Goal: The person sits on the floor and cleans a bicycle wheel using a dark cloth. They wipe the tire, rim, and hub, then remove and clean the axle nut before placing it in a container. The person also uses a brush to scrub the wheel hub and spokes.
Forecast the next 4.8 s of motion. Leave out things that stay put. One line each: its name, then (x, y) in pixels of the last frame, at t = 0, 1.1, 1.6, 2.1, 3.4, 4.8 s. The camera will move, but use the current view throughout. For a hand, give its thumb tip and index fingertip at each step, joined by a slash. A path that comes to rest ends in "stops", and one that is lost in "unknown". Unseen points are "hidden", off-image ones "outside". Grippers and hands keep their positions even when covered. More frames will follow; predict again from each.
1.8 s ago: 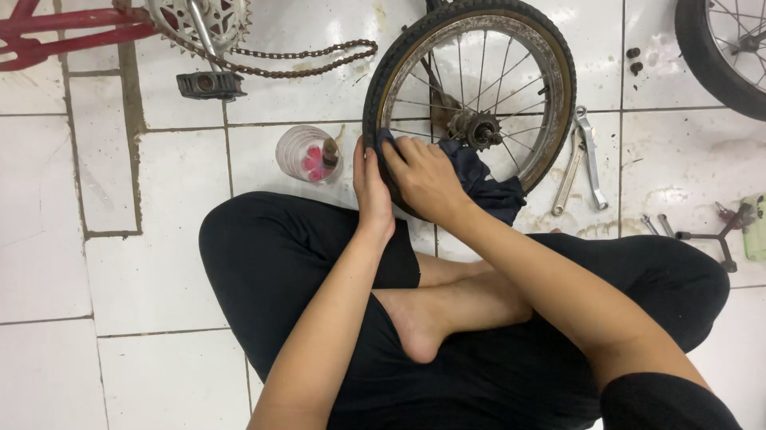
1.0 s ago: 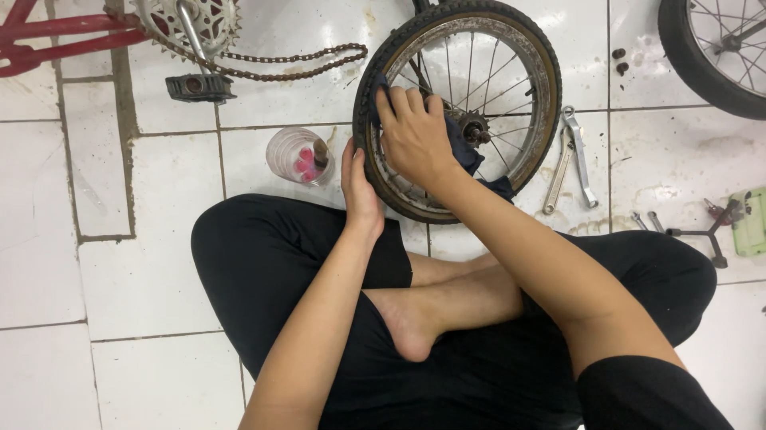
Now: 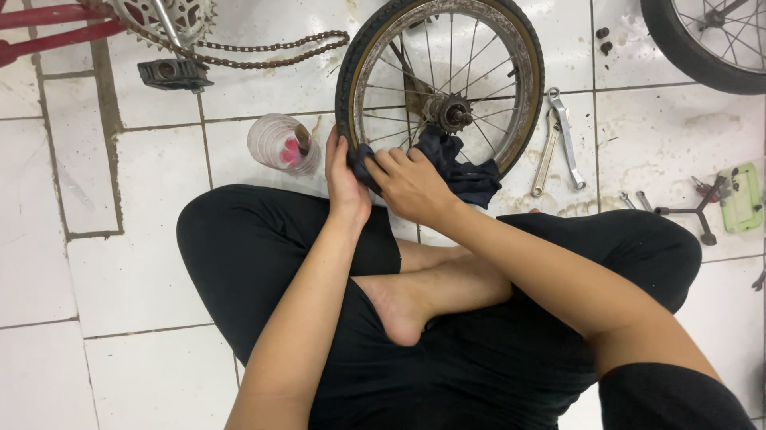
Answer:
dark navy cloth: (452, 170) (511, 195) (431, 131) (378, 53) (416, 188) (468, 199)
left hand: (341, 135)/(333, 121) (462, 216)/(461, 208) (366, 177)/(344, 172) (343, 151)/(348, 140) (345, 146)/(344, 140) (342, 148)/(337, 145)
right hand: (381, 182)/(365, 159) (556, 177)/(547, 141) (425, 142)/(434, 107) (392, 77)/(375, 47) (428, 211)/(415, 199) (481, 217)/(478, 205)

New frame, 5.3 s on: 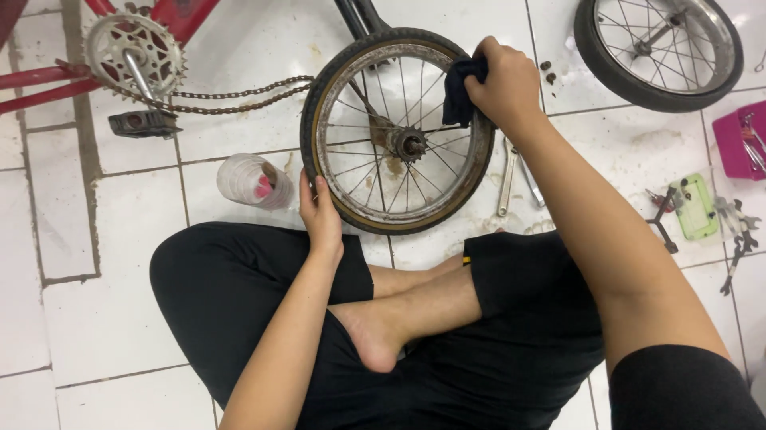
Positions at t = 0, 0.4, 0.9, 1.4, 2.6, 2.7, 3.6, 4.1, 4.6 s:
dark navy cloth: (461, 90) (414, 100) (342, 92) (338, 125) (331, 166) (338, 184) (446, 199) (461, 186) (398, 60)
right hand: (474, 79)/(482, 61) (345, 91)/(334, 79) (347, 77)/(341, 61) (324, 172)/(310, 158) (337, 190)/(317, 166) (350, 205)/(329, 185) (455, 223)/(441, 207) (469, 207)/(457, 187) (401, 79)/(380, 56)

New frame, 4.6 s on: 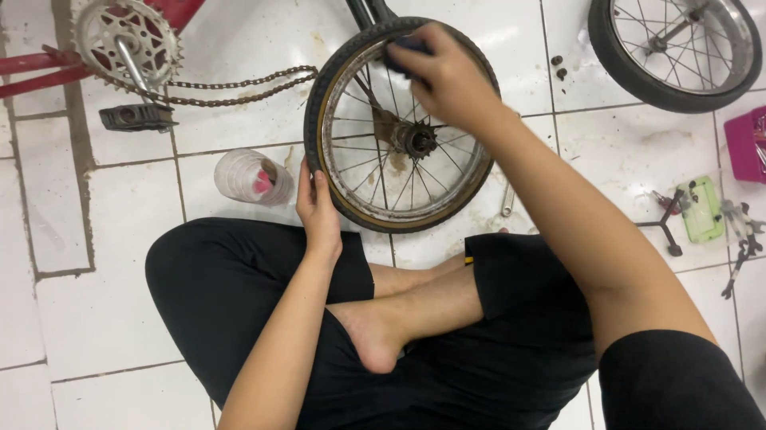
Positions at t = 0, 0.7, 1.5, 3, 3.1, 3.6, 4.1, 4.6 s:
dark navy cloth: (407, 53) (476, 102) (419, 217) (443, 207) (463, 198) (413, 143) stops
right hand: (409, 73)/(388, 48) (483, 97)/(472, 68) (424, 236)/(418, 214) (448, 233)/(434, 227) (481, 216)/(475, 215) (415, 160)/(405, 144) (406, 142)/(419, 118) (408, 150)/(417, 129)

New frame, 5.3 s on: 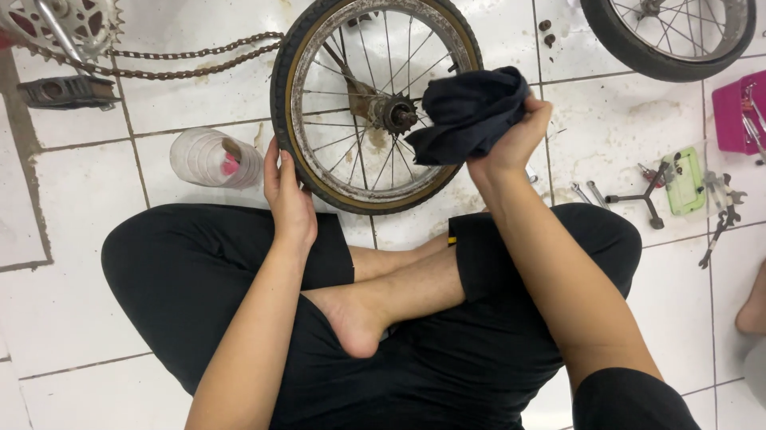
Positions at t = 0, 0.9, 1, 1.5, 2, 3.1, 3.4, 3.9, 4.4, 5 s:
dark navy cloth: (467, 113) (407, 121) (408, 119) (407, 120) (411, 118) (416, 125) (413, 129) (413, 128) (416, 126) (468, 181)
right hand: (535, 85)/(509, 81) (402, 119)/(400, 107) (401, 121)/(399, 95) (402, 117)/(408, 107) (401, 116)/(408, 104) (404, 118)/(408, 107) (400, 121)/(405, 111) (400, 120)/(406, 108) (399, 122)/(405, 104) (440, 157)/(443, 153)

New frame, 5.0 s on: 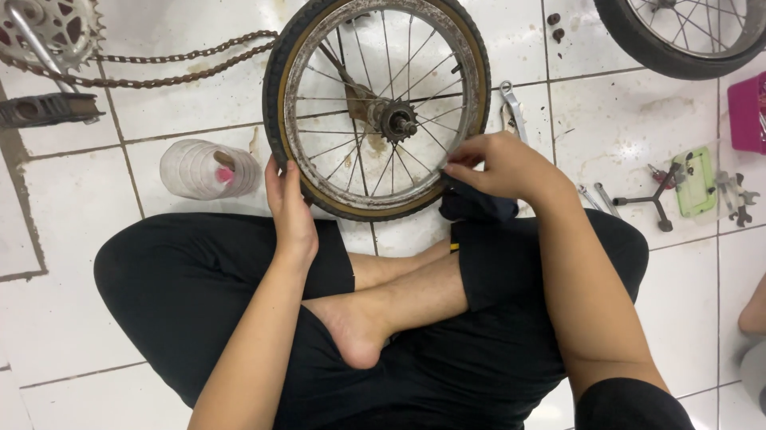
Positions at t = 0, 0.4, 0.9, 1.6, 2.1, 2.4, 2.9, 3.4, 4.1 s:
dark navy cloth: (476, 201) (447, 192) stops
right hand: (447, 170)/(449, 165) (412, 133)/(407, 119) (413, 119)/(436, 121) (409, 118)/(445, 133) (416, 123)/(428, 121) (417, 128)/(415, 106) (416, 124)/(415, 104) (418, 124)/(421, 97) (418, 123)/(413, 112)

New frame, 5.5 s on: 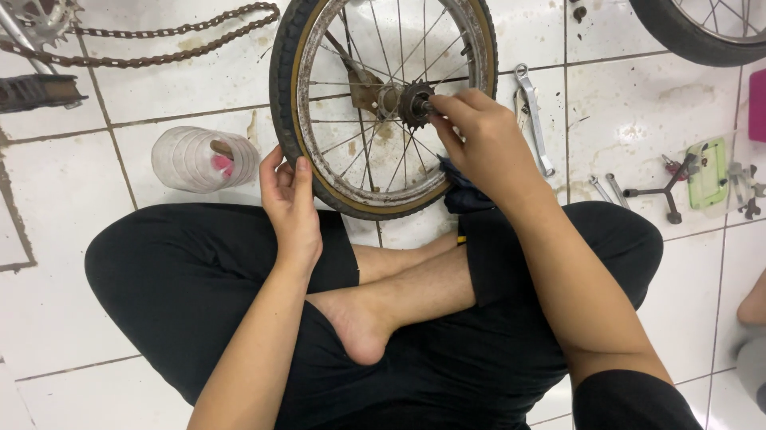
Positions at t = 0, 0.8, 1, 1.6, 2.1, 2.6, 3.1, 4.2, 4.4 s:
small bicycle wheel with tan sidewall and sprocket: (384, 93) (385, 95) (385, 94) (385, 94) (405, 117) (427, 134) (423, 131) stops
left hand: (301, 162)/(286, 147) (299, 162)/(286, 148) (300, 161)/(286, 146) (301, 158)/(286, 145) (390, 187)/(361, 152) (474, 221)/(420, 171) (422, 158)/(426, 122) (400, 150)/(394, 100) (350, 135)/(366, 114)
right hand: (436, 117)/(427, 101) (438, 116)/(432, 103) (439, 114)/(440, 103) (433, 120)/(425, 109) (491, 121)/(492, 107) (492, 134)/(485, 135) (499, 150)/(492, 137) (494, 143)/(489, 130) (498, 143)/(493, 129)

